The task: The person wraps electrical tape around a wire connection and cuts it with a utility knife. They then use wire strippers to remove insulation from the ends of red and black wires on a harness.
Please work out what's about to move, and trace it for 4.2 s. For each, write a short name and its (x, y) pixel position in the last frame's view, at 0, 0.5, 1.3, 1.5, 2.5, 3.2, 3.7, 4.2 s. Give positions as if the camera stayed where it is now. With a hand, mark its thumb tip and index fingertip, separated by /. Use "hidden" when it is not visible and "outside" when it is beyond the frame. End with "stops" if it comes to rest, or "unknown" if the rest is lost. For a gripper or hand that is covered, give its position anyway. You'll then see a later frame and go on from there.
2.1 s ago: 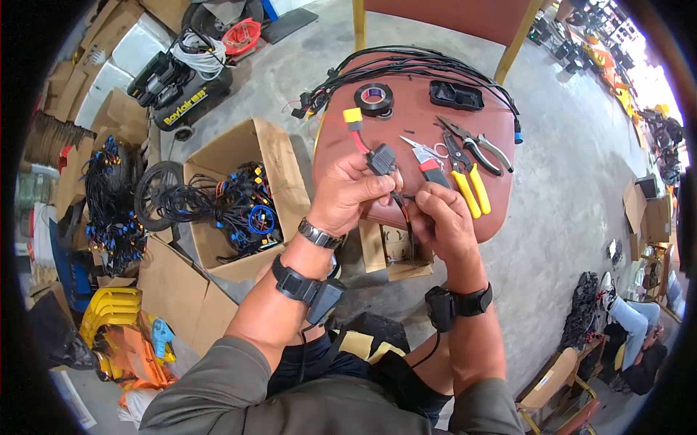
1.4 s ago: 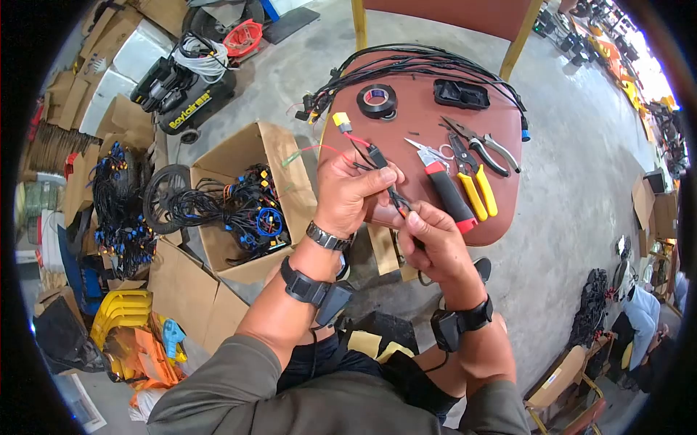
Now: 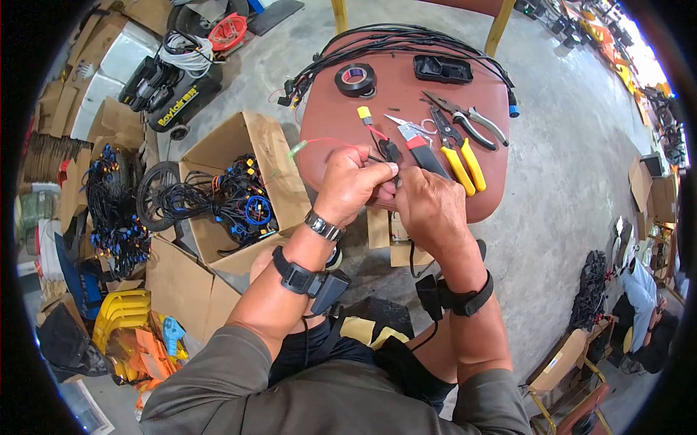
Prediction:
wire harness with yellow connector and black fuse holder: (390, 153) (393, 153) (398, 153) (401, 156) (397, 156) (392, 160) (392, 159) (414, 145)
left hand: (393, 168)/(392, 168) (392, 180)/(392, 167) (387, 184)/(380, 132) (384, 185)/(383, 132) (383, 187)/(384, 134) (378, 187)/(379, 133) (386, 187)/(388, 139) (394, 184)/(395, 160)
right hand: (393, 189)/(412, 189) (410, 180)/(409, 178) (403, 185)/(412, 187) (406, 187)/(409, 187) (403, 185)/(400, 188) (397, 202)/(403, 199) (402, 189)/(404, 187) (406, 180)/(407, 176)

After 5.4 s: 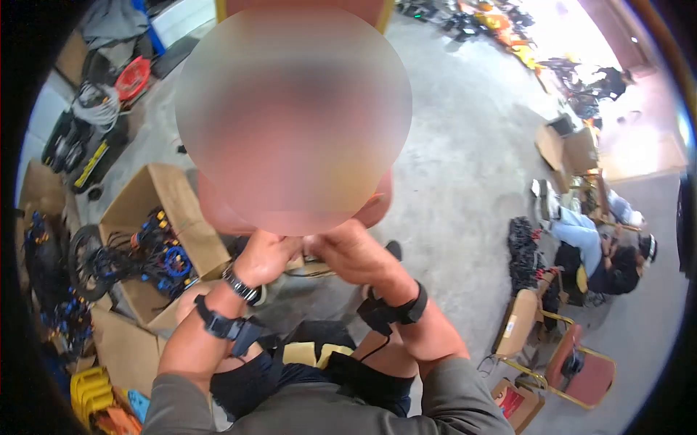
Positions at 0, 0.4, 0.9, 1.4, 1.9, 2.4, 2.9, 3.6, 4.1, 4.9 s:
wire harness with yellow connector and black fuse holder: hidden (379, 290) (378, 391) (366, 420) (376, 424) (337, 388) (328, 368) (318, 354) (235, 293) (220, 248)
left hand: (306, 233)/(306, 246) (335, 317)/(330, 321) (316, 422)/(308, 414) outside outside/(309, 434) (293, 416)/(297, 406) (274, 399)/(276, 394) (297, 379)/(313, 374) (274, 363)/(272, 358) (219, 263)/(229, 238)
right hand: (310, 241)/(304, 239) (349, 342)/(343, 331) (365, 431)/(353, 428) outside outside (425, 369)/(421, 361) (371, 343)/(358, 324) (349, 345)/(341, 277) (288, 350)/(283, 341) (275, 285)/(276, 294)

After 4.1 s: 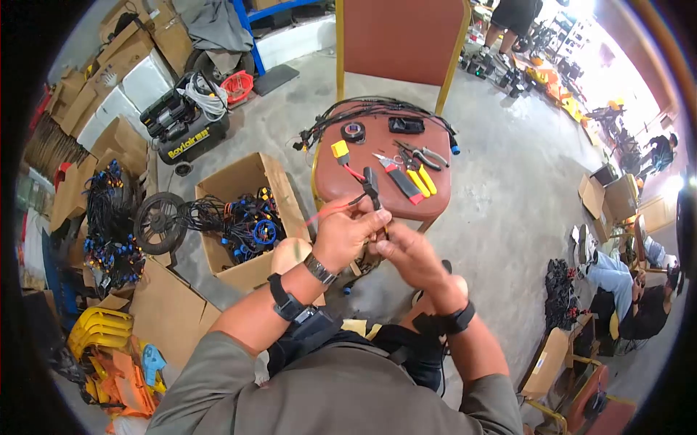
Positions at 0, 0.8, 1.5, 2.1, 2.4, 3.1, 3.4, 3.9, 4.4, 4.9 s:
wire harness with yellow connector and black fuse holder: (370, 185) (341, 191) (352, 153) (338, 174) (335, 182) (347, 174) (347, 166) (346, 159) (339, 156) (335, 158)
red and black utility knife: (404, 183) (404, 183) (404, 183) (404, 183) (404, 183) (404, 183) (404, 183) (394, 179) (386, 181) (369, 190)
left hand: (386, 215)/(382, 219) (346, 191)/(352, 183) (353, 141)/(360, 148) (327, 156)/(344, 169) (326, 160)/(338, 174) (347, 177)/(352, 164) (347, 166)/(350, 160) (345, 161)/(350, 156) (336, 156)/(341, 152) (333, 156)/(339, 153)
right hand: (379, 245)/(376, 241) (368, 227)/(366, 236) (366, 179)/(366, 170) (344, 193)/(351, 188) (344, 203)/(346, 201) (362, 193)/(359, 197) (359, 191)/(359, 189) (395, 182)/(395, 165) (385, 183)/(385, 159) (363, 195)/(366, 169)

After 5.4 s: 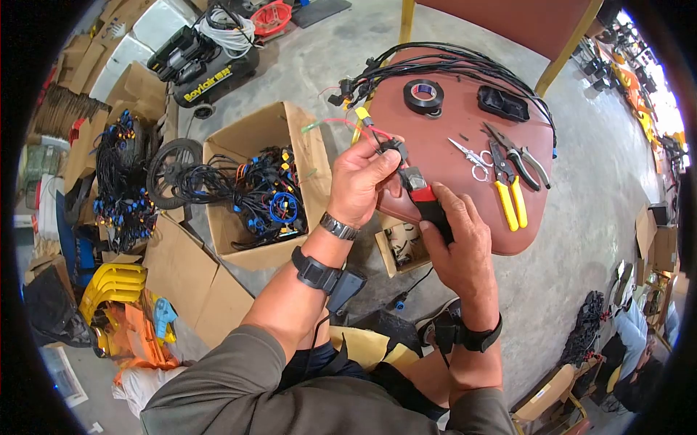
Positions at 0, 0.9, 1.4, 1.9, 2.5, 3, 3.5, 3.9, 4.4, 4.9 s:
wire harness with yellow connector and black fuse holder: (394, 151) (402, 159) (402, 159) (389, 162) stops
red and black utility knife: (432, 213) (426, 215) (428, 213) (424, 213) (418, 208) (412, 207) (408, 209) stops
left hand: (393, 152)/(399, 140) (406, 161)/(410, 151) (405, 160)/(408, 150) (391, 166)/(392, 154) stops
right hand: (432, 226)/(439, 186) (436, 236)/(438, 195) (435, 228)/(438, 190) (426, 229)/(431, 194) (424, 226)/(425, 189) (421, 225)/(419, 187) (423, 225)/(417, 190) stops

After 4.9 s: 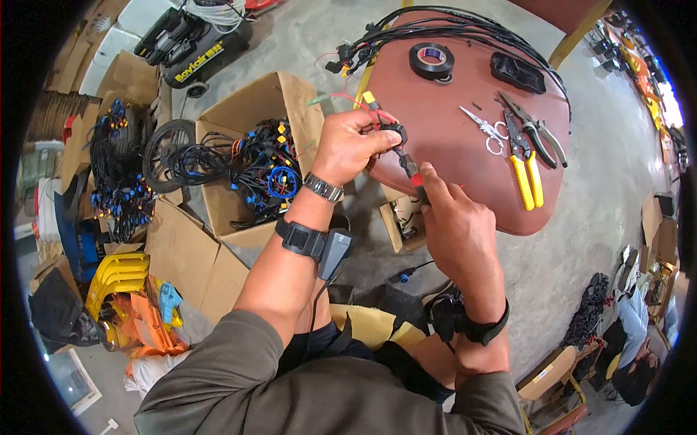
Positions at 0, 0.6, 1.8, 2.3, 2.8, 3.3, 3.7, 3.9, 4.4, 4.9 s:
wire harness with yellow connector and black fuse holder: (394, 135) (415, 138) (431, 143) (430, 147) (422, 129) (426, 129) (427, 131) (428, 134) (428, 139) (429, 141)
red and black utility knife: (420, 188) (477, 166) (493, 168) stops
left hand: (395, 137)/(396, 128) (414, 140)/(416, 127) (443, 172)/(438, 175) (443, 174)/(438, 177) (438, 158)/(436, 159) (436, 166)/(439, 170) (429, 167)/(430, 178) (430, 169)/(431, 180) (430, 167)/(429, 157) (426, 167)/(419, 147)
right hand: (434, 208)/(431, 167) (479, 176)/(487, 145) (446, 188)/(446, 190) (451, 185)/(443, 198) (456, 176)/(449, 183) (457, 177)/(449, 187) (448, 182)/(438, 184) (443, 187)/(438, 185) (446, 187)/(448, 190) (439, 189)/(447, 194)

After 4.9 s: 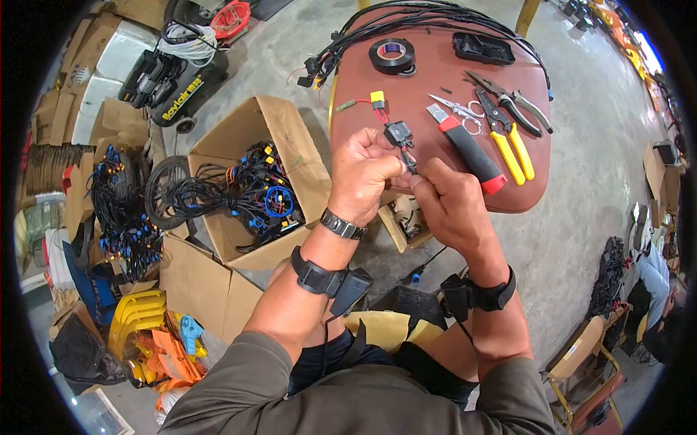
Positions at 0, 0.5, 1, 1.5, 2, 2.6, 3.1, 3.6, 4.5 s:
wire harness with yellow connector and black fuse holder: (399, 135) (398, 136) (395, 131) (409, 142) (408, 148) (403, 144) (406, 147) (399, 150) (401, 153)
left hand: (401, 161)/(390, 142) (403, 165)/(389, 155) (402, 158)/(387, 150) (415, 171)/(397, 163) (417, 172)/(403, 167) (408, 160)/(391, 149) (411, 164)/(406, 132) stops
right hand: (417, 180)/(426, 184) (421, 177)/(416, 194) (411, 177)/(413, 178) (422, 184)/(428, 171) (431, 172)/(430, 168) (423, 175)/(423, 163) (435, 176)/(434, 168) (424, 175)/(428, 171) (431, 170)/(430, 178)

